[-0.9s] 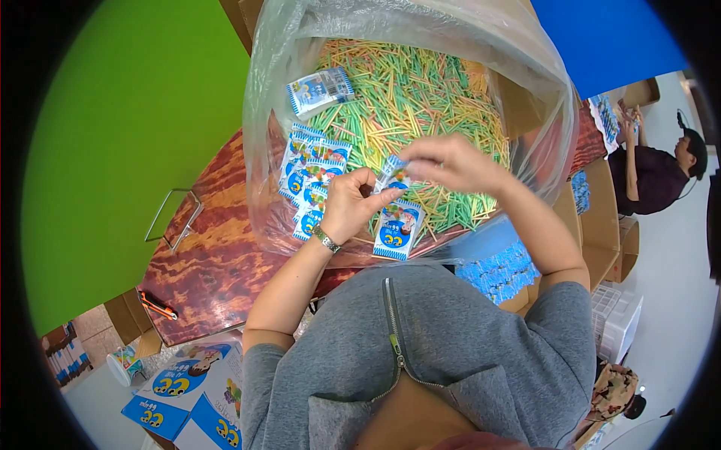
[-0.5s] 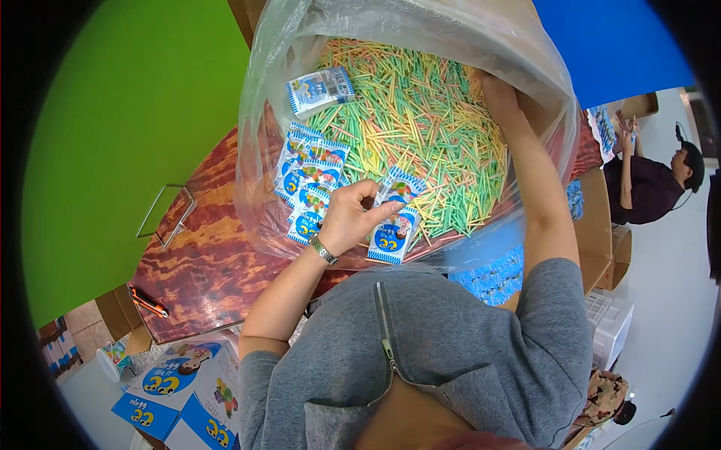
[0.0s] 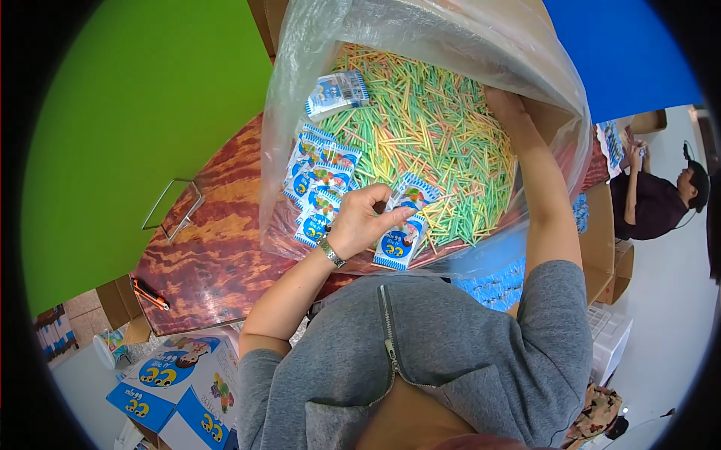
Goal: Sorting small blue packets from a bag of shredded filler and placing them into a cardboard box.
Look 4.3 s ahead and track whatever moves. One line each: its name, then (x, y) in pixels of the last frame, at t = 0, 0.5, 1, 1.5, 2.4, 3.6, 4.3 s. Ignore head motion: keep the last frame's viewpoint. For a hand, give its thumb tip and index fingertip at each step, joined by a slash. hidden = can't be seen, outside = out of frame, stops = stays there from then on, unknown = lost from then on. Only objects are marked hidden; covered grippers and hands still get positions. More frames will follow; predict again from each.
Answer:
blue and white candy packet: (412, 196) (412, 198) (405, 178) (405, 167) (405, 187) (362, 171) (354, 178)
bunch of yellow candy sticks: hidden hidden (481, 106) (423, 139) hidden (416, 134) (386, 157)
left hand: (410, 214)/(393, 215) (409, 214)/(396, 213) (404, 199)/(399, 197) (409, 176)/(407, 174) (395, 197)/(397, 193) (363, 184)/(349, 189) (364, 185)/(347, 180)
right hand: (483, 74)/(484, 59) (485, 66)/(491, 53) (474, 87)/(470, 82) (412, 131)/(406, 139) (402, 196)/(393, 195) (409, 143)/(402, 153) (398, 175)/(370, 137)

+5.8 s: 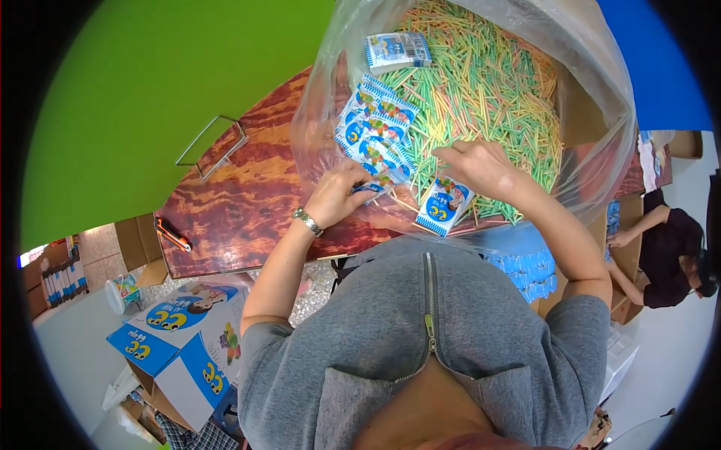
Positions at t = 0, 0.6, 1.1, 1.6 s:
blue and white candy packet: (377, 182) (384, 160) (377, 156) (377, 156)
blue and white candy packet: (443, 206) (443, 206) (449, 176) (458, 164)
left hand: (371, 194)/(369, 179) (376, 173)/(366, 154) (447, 183)/(446, 181) (455, 177)/(440, 172)
right hand: (447, 175)/(436, 152) (458, 189)/(465, 179) (468, 172)/(475, 163) (526, 103)/(524, 94)

